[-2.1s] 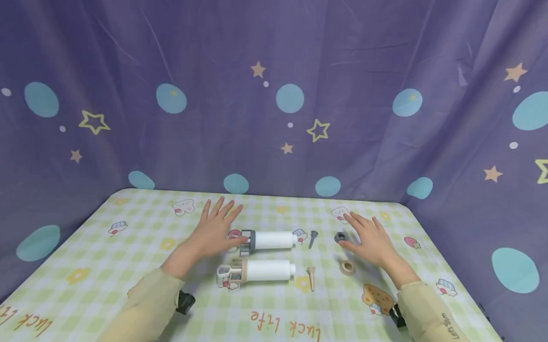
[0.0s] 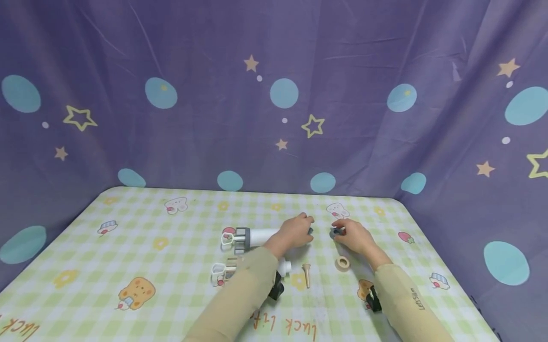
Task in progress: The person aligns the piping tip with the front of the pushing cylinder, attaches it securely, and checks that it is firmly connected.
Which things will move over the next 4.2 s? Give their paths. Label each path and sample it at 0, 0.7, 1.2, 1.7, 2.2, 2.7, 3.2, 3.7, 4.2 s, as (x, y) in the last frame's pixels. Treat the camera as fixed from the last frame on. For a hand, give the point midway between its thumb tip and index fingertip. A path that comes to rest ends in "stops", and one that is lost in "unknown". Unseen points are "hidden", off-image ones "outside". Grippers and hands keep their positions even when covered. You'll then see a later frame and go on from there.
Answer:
gray piping tip: (310, 233) (311, 239) (312, 241) (311, 241) (310, 239) (307, 234) (298, 228) (293, 225) (289, 223)
gray coupler ring: (336, 233) (335, 232) (335, 232) (335, 232) (333, 233) (326, 233) (319, 231) (314, 230) (308, 229)
left hand: (306, 229) (305, 234) (302, 237) (300, 235) (298, 232) (297, 229) (288, 226) (281, 223) (277, 222)
right hand: (327, 231) (326, 232) (326, 233) (326, 233) (323, 234) (319, 234) (312, 233) (305, 229) (300, 229)

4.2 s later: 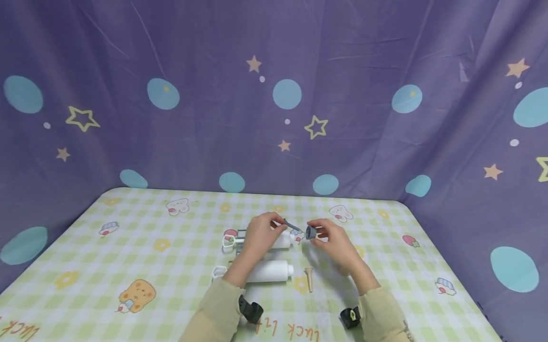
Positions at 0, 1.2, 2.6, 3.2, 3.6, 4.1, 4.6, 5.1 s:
white piping cylinder with gray collar: (259, 239) (259, 239) (259, 239) (259, 239) (259, 240) (260, 238) (255, 233) (254, 225)
gray piping tip: (292, 226) (294, 226) (296, 228) (300, 230) (300, 232) (304, 231) (304, 231) (303, 226)
gray coupler ring: (311, 232) (302, 228) (298, 228) (298, 230) (298, 230) (301, 230) (302, 230) (300, 225)
left hand: (280, 225) (281, 224) (291, 228) (279, 229) (279, 236) (275, 236) (269, 230) (270, 222)
right hand: (302, 231) (294, 227) (291, 228) (292, 230) (291, 230) (294, 230) stops

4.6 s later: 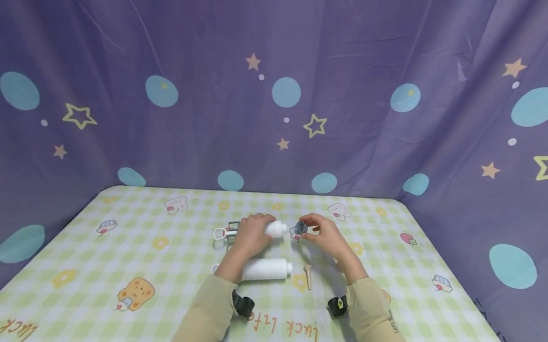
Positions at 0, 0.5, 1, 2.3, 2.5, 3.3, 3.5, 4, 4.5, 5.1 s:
white piping cylinder with gray collar: (253, 231) (253, 223) (254, 221) stops
right hand: (294, 227) (292, 224) (291, 220) (287, 221) stops

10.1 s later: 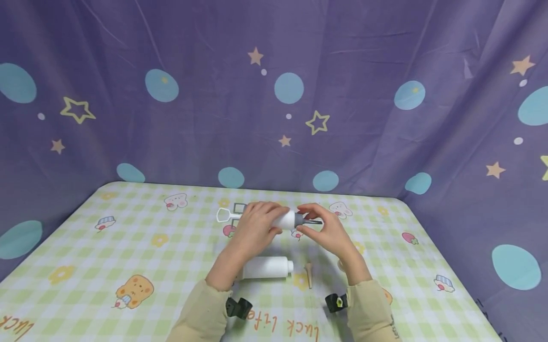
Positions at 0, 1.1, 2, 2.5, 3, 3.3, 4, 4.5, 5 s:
white piping cylinder with gray collar: (259, 218) (260, 220) (257, 223) (258, 227) (257, 227) (257, 227) (257, 231) stops
gray piping tip: (312, 221) (312, 224) (306, 226) (304, 227) (303, 228) (303, 229) (300, 232) stops
gray coupler ring: (299, 219) (299, 223) (295, 224) (294, 226) (293, 228) (292, 228) (291, 232) stops
left hand: (279, 220) (280, 222) (275, 225) (275, 227) stops
right hand: (291, 218) (291, 220) (285, 225) (284, 228) (283, 228) (283, 228) (281, 232) (283, 235) (287, 233)

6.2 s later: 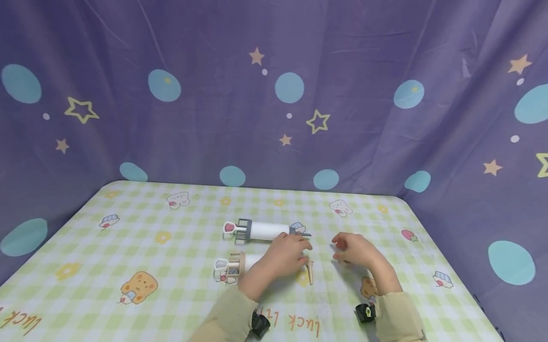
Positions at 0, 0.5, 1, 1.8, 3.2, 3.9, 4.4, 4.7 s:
beige piping tip: (310, 271) (310, 271) (309, 272) (309, 267) (289, 229) (287, 215) (289, 218) (292, 220)
beige coupler ring: (343, 258) (342, 257) (342, 255) (335, 251) (308, 223) (299, 218) stops
left hand: (303, 253) (307, 262) (305, 263) (303, 257) (277, 222) (273, 211) (275, 213) (277, 216)
right hand: (326, 249) (328, 254) (330, 257) (327, 249) (299, 222) (290, 219) stops

